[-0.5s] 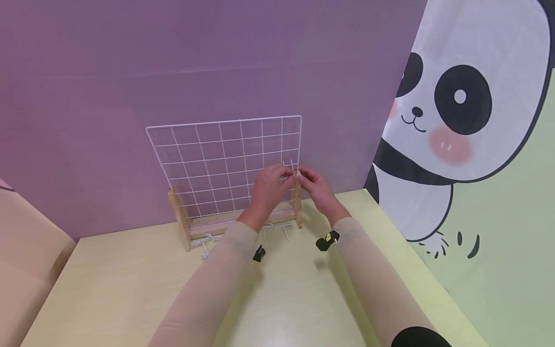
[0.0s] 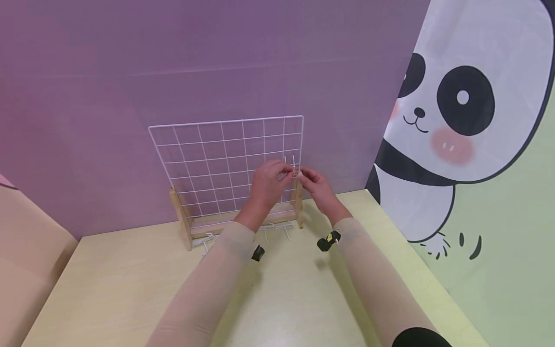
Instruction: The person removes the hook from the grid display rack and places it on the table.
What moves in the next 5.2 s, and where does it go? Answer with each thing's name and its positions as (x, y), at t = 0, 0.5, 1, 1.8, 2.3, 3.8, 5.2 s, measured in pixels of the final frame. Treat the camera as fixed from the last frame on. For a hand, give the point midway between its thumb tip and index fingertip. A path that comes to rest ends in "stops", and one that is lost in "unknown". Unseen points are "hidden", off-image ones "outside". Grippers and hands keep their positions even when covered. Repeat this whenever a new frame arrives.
small white metal hook: (290, 168) (291, 173) (280, 183) (266, 197) (257, 206) (239, 232) (239, 242)
left hand: (286, 172) (285, 178) (274, 186) (258, 201) (248, 211) (228, 232) (228, 245)

